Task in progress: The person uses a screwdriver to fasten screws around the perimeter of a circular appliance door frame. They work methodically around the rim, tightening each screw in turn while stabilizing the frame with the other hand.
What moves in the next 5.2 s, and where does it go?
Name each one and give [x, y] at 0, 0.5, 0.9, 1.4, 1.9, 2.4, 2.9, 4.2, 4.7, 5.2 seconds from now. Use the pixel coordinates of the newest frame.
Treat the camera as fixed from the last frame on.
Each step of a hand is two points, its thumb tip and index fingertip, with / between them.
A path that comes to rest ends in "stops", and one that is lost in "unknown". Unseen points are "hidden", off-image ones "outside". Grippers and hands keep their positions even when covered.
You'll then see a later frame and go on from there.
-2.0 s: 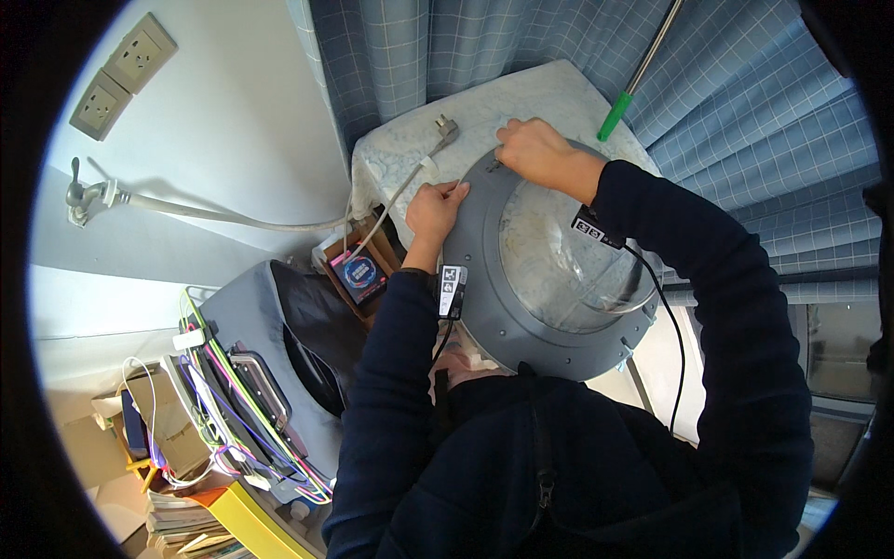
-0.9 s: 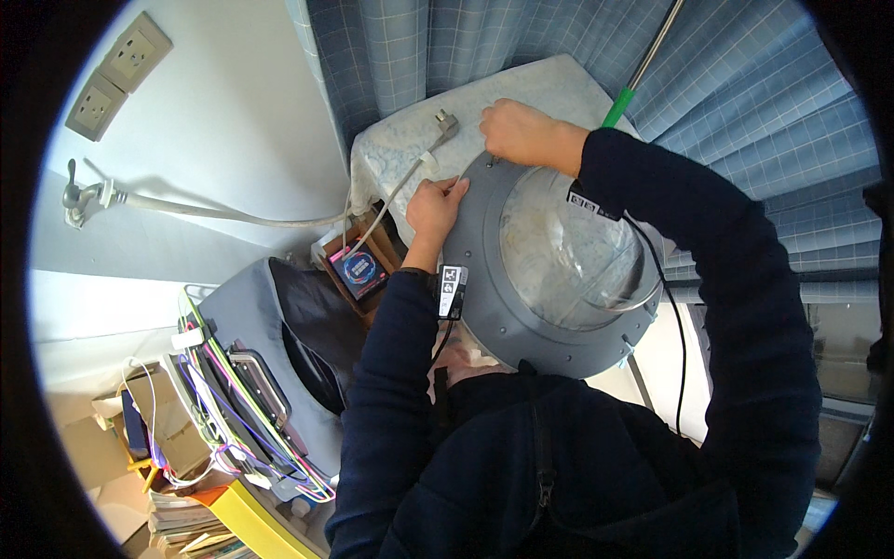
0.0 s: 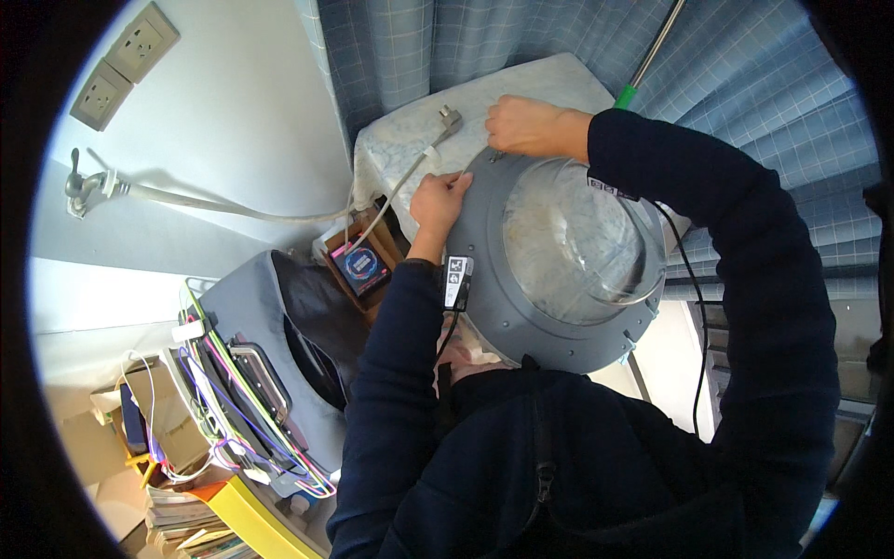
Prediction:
black-handled screwdriver: [501, 149] [501, 148] [501, 151] [498, 149] [577, 109] [577, 124] [570, 126] [557, 130] stops
left hand: [470, 176]/[456, 176] [470, 174]/[454, 176] [469, 176]/[455, 177] [471, 208]/[457, 175] [453, 202]/[445, 182] [428, 229]/[418, 215] [416, 229]/[409, 219] stops
right hand: [505, 142]/[510, 137] [512, 145]/[510, 139] [513, 141]/[517, 137] [509, 140]/[504, 133] [588, 110]/[591, 104] [591, 121]/[590, 120] [582, 123]/[581, 123] [565, 115]/[568, 120] [561, 111]/[556, 110] [559, 112]/[551, 109]

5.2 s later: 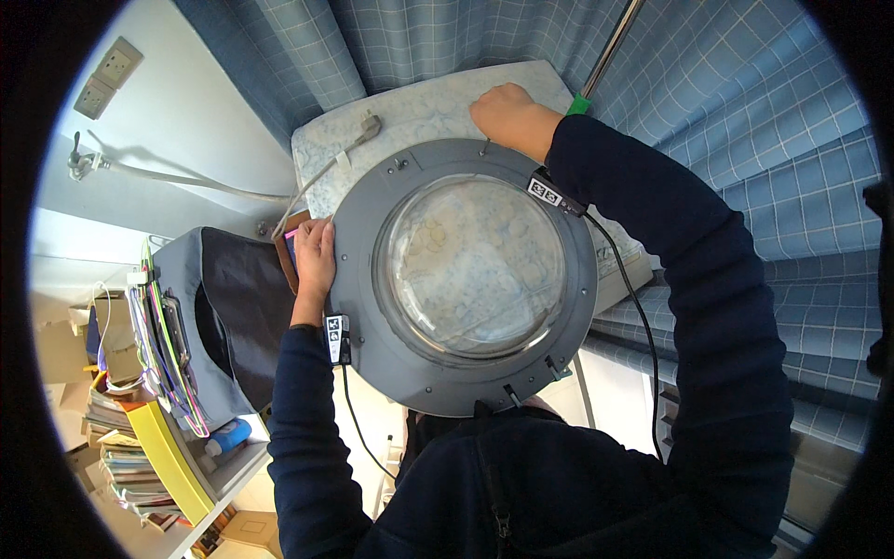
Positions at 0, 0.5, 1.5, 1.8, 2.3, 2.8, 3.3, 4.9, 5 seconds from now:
right hand: [492, 125]/[489, 121] [482, 126]/[478, 119] [482, 131]/[481, 125] [495, 129]/[491, 126] [489, 128]/[490, 124] [480, 125]/[482, 120] [487, 143]/[489, 135] [505, 140]/[512, 142] [507, 140]/[514, 141]

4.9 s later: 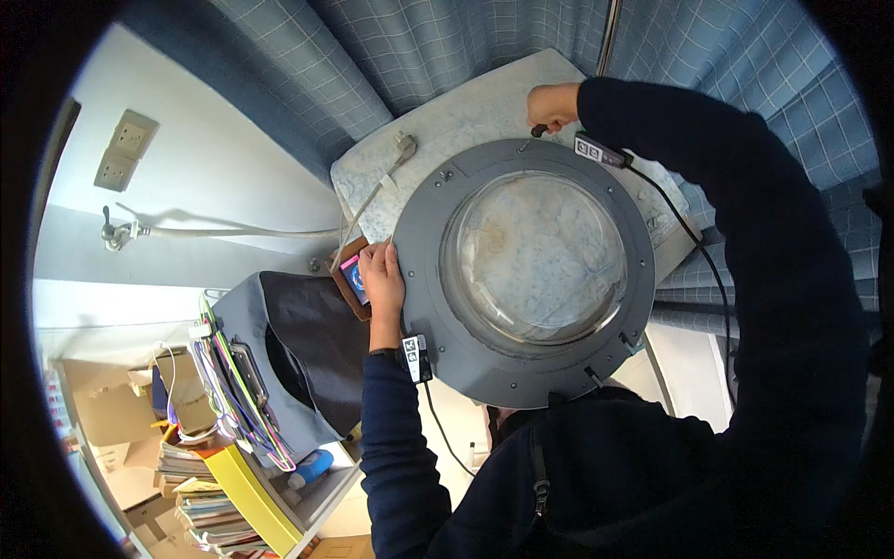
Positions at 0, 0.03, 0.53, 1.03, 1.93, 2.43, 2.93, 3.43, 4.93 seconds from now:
black-handled screwdriver: [538, 131] [538, 132] [522, 142] [524, 143] [524, 142] [527, 139] [527, 144] [521, 145] [633, 166]
right hand: [540, 133]/[547, 134] [541, 133]/[549, 133] [527, 126]/[528, 120] [532, 132]/[531, 128] [532, 135]/[528, 127] [526, 128]/[528, 124] [532, 133]/[536, 128] [528, 132]/[526, 131] [644, 163]/[639, 162]

